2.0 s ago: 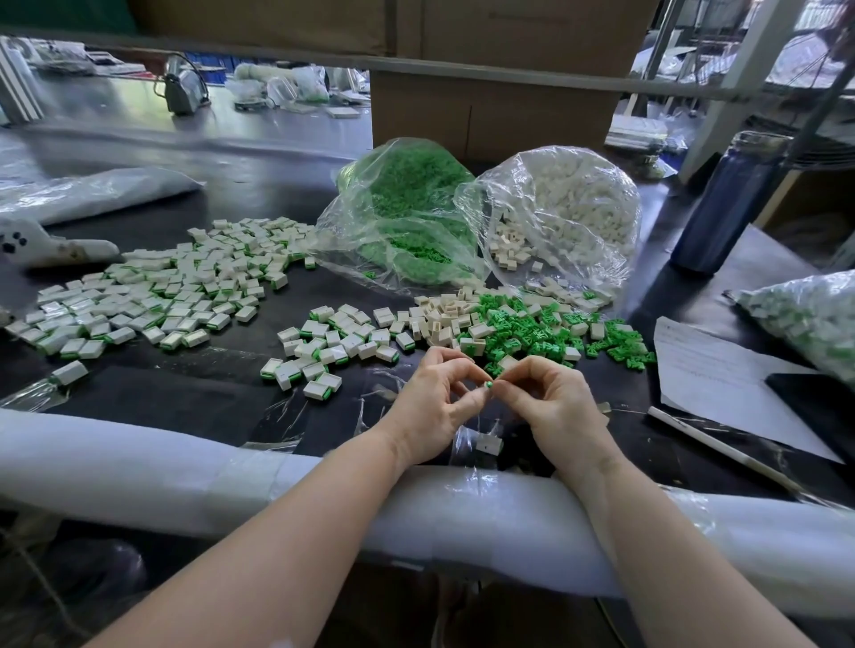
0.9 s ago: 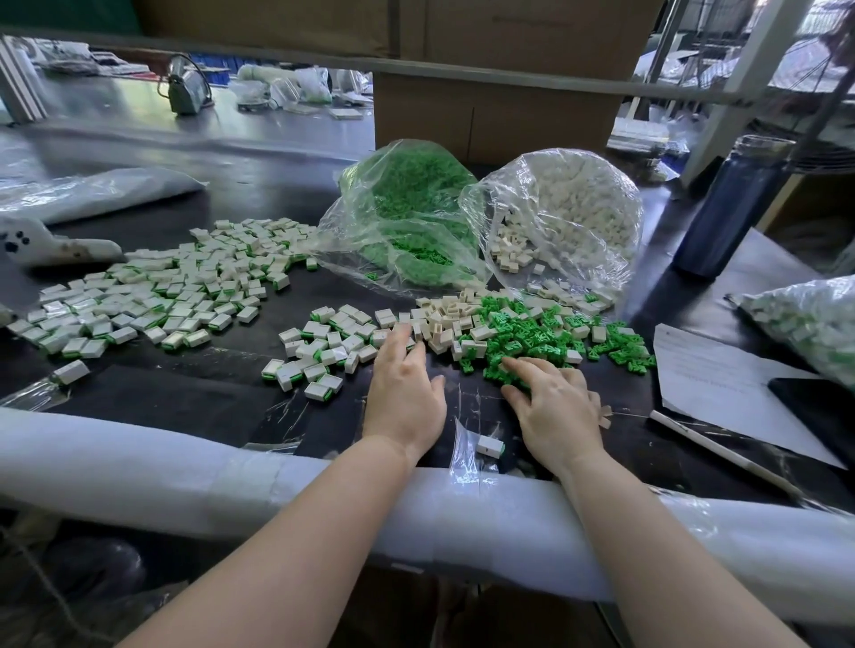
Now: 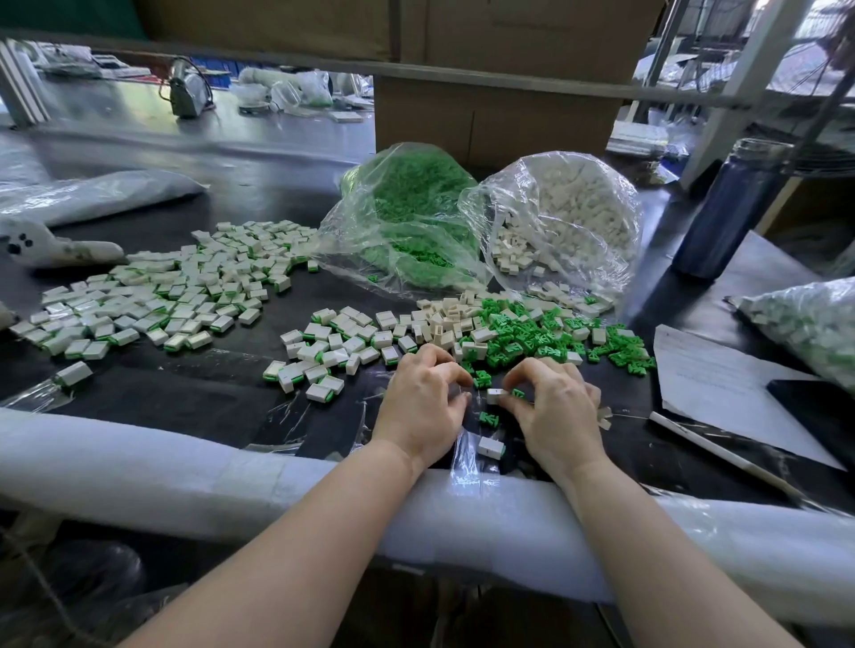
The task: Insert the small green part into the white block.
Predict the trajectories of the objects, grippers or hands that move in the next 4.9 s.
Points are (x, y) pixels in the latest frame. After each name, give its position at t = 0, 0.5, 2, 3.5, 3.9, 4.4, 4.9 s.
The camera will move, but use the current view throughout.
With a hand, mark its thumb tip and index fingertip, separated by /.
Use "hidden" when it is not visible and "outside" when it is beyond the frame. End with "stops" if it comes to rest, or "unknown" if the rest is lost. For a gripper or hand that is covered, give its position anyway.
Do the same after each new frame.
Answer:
white block: (496, 395) (463, 386) (481, 396) stops
small green part: (489, 420) hidden (490, 393) (492, 397) (493, 389) (492, 391) hidden
left hand: (469, 383)/(470, 372) (467, 384)/(474, 370) (482, 394)/(490, 391) (485, 393)/(490, 394) (493, 392)/(496, 389) (484, 392)/(497, 389) (491, 403)/(504, 394)
right hand: (493, 386)/(503, 382) (478, 408)/(481, 402) (486, 399)/(490, 395) (490, 392)/(491, 401) (491, 390)/(493, 396) (494, 380)/(495, 381) (481, 387)/(469, 400)

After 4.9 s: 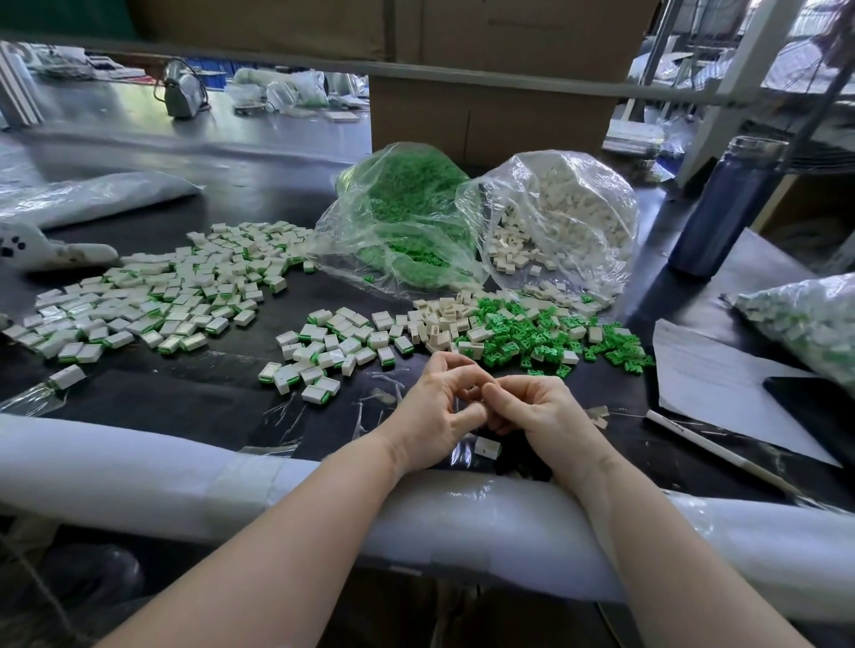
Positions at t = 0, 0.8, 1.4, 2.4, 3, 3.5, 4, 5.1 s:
white block: (481, 393) (484, 395) (485, 396) (417, 356) hidden hidden (383, 362) (383, 362)
small green part: hidden hidden hidden (421, 357) hidden hidden (384, 368) (384, 368)
left hand: (488, 403)/(501, 394) (487, 408)/(502, 399) (492, 396)/(498, 392) (415, 355)/(421, 331) (412, 375)/(381, 334) (449, 371)/(424, 322) (475, 375)/(448, 322) (451, 370)/(470, 352)
right hand: (477, 387)/(465, 400) (480, 390)/(469, 408) (483, 376)/(467, 400) (518, 369)/(520, 380) (518, 385)/(516, 385) (503, 393)/(501, 382) (509, 387)/(506, 379) (521, 391)/(514, 373)

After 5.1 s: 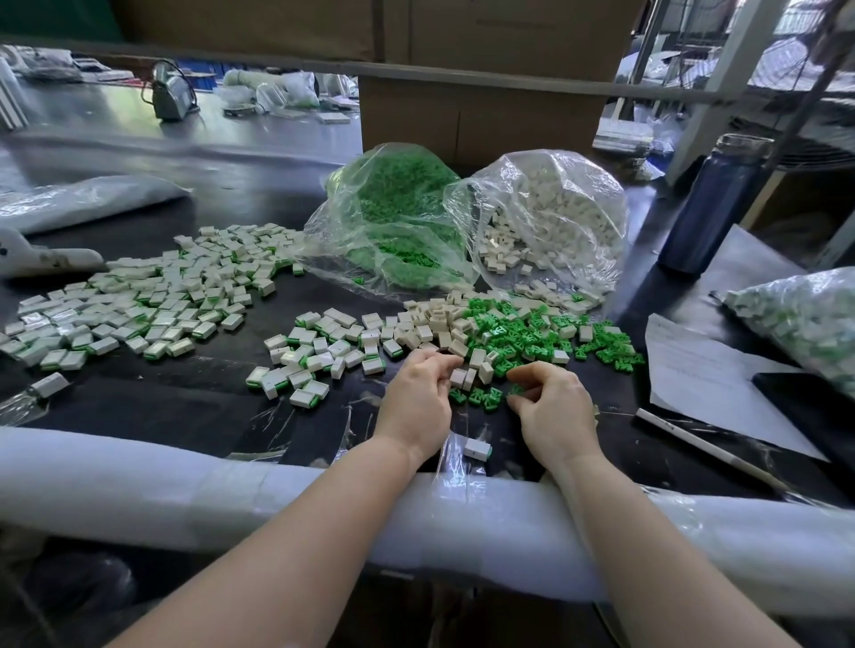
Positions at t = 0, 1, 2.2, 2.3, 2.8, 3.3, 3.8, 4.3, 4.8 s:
white block: (457, 378) (453, 375) (470, 379) (470, 382) (471, 380) (476, 397) (474, 383) stops
small green part: (516, 389) (500, 372) (480, 377) (479, 379) (477, 380) (478, 379) (480, 379) hidden hidden
left hand: (441, 371)/(460, 353) (457, 369)/(458, 364) (475, 385)/(476, 374) (476, 387)/(475, 376) (473, 384)/(479, 376) (475, 397)/(483, 389) (477, 384)/(477, 377) (476, 392)/(478, 394) (475, 387)/(487, 382)
right hand: (512, 391)/(504, 374) (500, 370)/(498, 361) (483, 376)/(481, 371) (482, 376)/(480, 373) (478, 381)/(476, 380) (475, 398)/(481, 385) (479, 379)/(480, 376) (472, 388)/(472, 396) (469, 389)/(478, 389)

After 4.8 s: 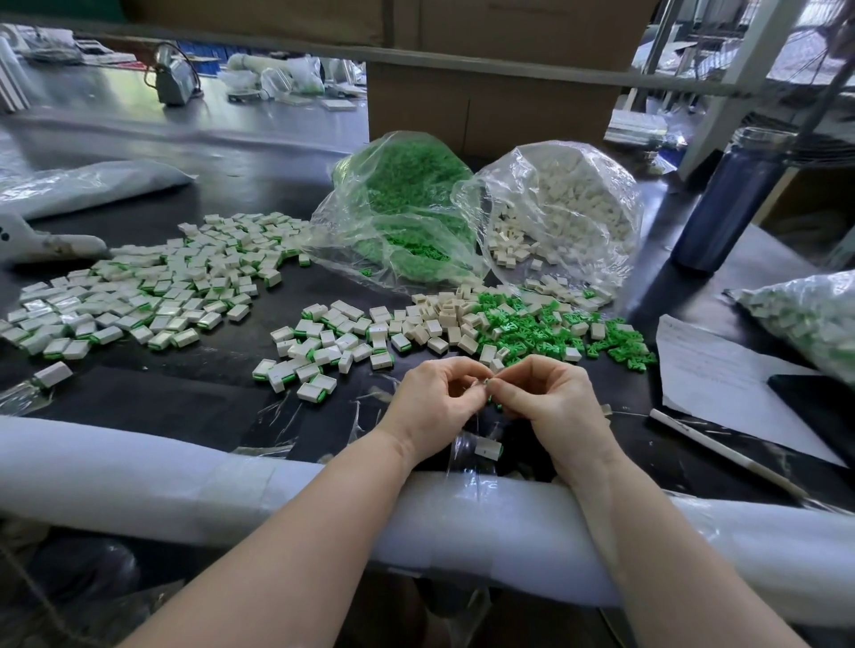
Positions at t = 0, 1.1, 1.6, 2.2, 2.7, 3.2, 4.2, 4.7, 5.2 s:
white block: (484, 385) (489, 388) (488, 388) (485, 376) (486, 382) (446, 359) (398, 344) stops
small green part: hidden hidden hidden (490, 375) (489, 378) (450, 355) (402, 352) stops
left hand: (486, 385)/(499, 379) (495, 397)/(512, 387) (491, 397)/(510, 386) (491, 375)/(497, 371) (490, 379)/(487, 377) (443, 360)/(453, 342) (447, 380)/(488, 342) (466, 372)/(478, 359) (474, 382)/(475, 376)
right hand: (481, 386)/(490, 387) (483, 377)/(473, 388) (484, 378)/(471, 387) (498, 354)/(484, 356) (489, 371)/(493, 372) (518, 359)/(519, 366) (561, 376)/(554, 363) (553, 375)/(548, 373) (546, 373)/(535, 365)

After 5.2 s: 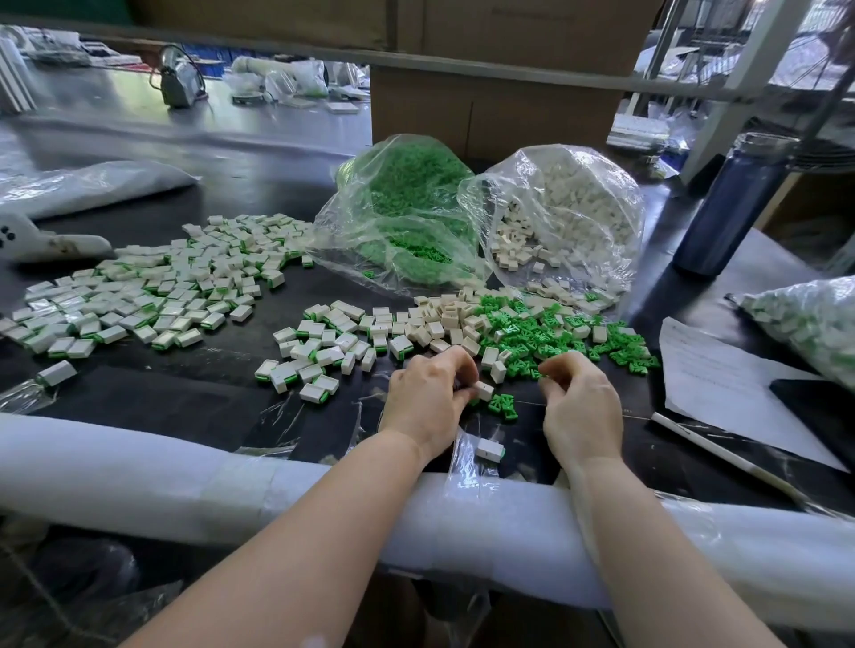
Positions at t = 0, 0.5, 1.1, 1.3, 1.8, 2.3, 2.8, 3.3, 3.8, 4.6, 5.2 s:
white block: (482, 390) (456, 363) (472, 373) (478, 369) (486, 376) (485, 382) (488, 397) (489, 402) (492, 389) (495, 387) (493, 374)
small green part: (474, 393) (476, 390) (515, 366) (513, 368) (503, 371) (496, 381) (495, 398) (496, 402) (492, 379) (497, 392) hidden
left hand: (476, 384)/(477, 378) (452, 361)/(461, 352) (482, 372)/(486, 364) (483, 375)/(475, 373) (491, 380)/(491, 375) (492, 383)/(494, 376) (487, 389)/(494, 379) (490, 395)/(499, 388) (496, 396)/(505, 376) (495, 385)/(497, 386) (487, 387)/(499, 381)
right hand: (548, 375)/(537, 368) (520, 389)/(477, 387) (515, 367)/(507, 356) (512, 370)/(505, 357) (502, 375)/(502, 367) (496, 380)/(490, 375) (492, 398)/(499, 381) (494, 406)/(500, 392) (499, 383)/(502, 381) (494, 381)/(496, 388) (497, 368)/(492, 371)

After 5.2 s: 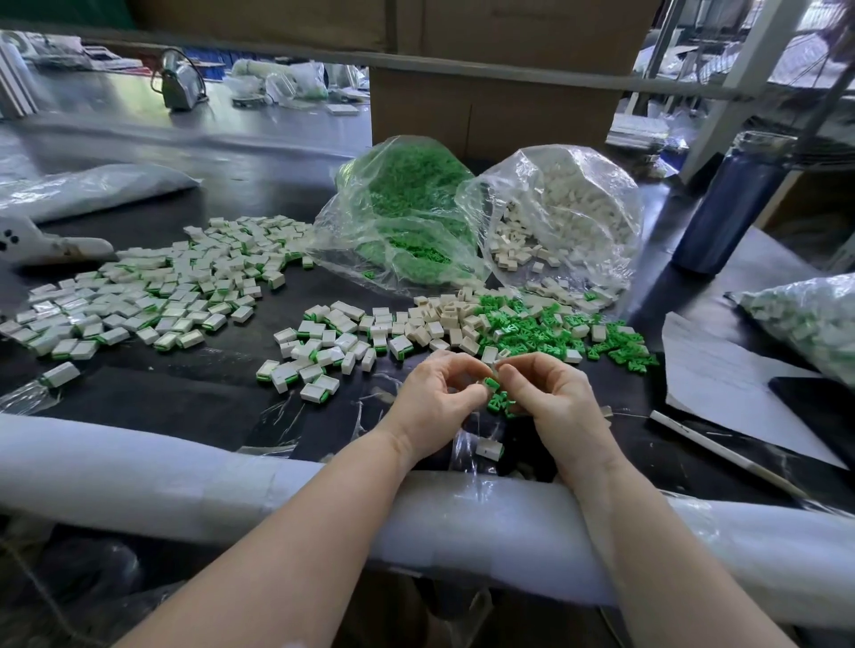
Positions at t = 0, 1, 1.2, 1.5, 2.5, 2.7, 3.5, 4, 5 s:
white block: (492, 373) (488, 390) (489, 390) (487, 389) (401, 357) stops
white block: hidden hidden hidden hidden (497, 370) (497, 370) (497, 370) (497, 370) (483, 389)
small green part: hidden hidden hidden hidden (492, 382) (492, 382) (509, 371) (519, 367) (518, 366)
left hand: (486, 386)/(498, 380) (492, 399)/(506, 393) (491, 400)/(506, 394) (495, 389)/(504, 385) (410, 348)/(406, 327) (419, 357)/(401, 325) (498, 378)/(502, 388) (475, 381)/(477, 371) (489, 391)/(482, 383)
right hand: (496, 367)/(491, 370) (484, 379)/(472, 389) (483, 380)/(476, 395) (485, 371)/(471, 384) (527, 370)/(529, 376) (523, 384)/(518, 381) (510, 370)/(514, 369) (524, 360)/(528, 360) (522, 367)/(518, 355)

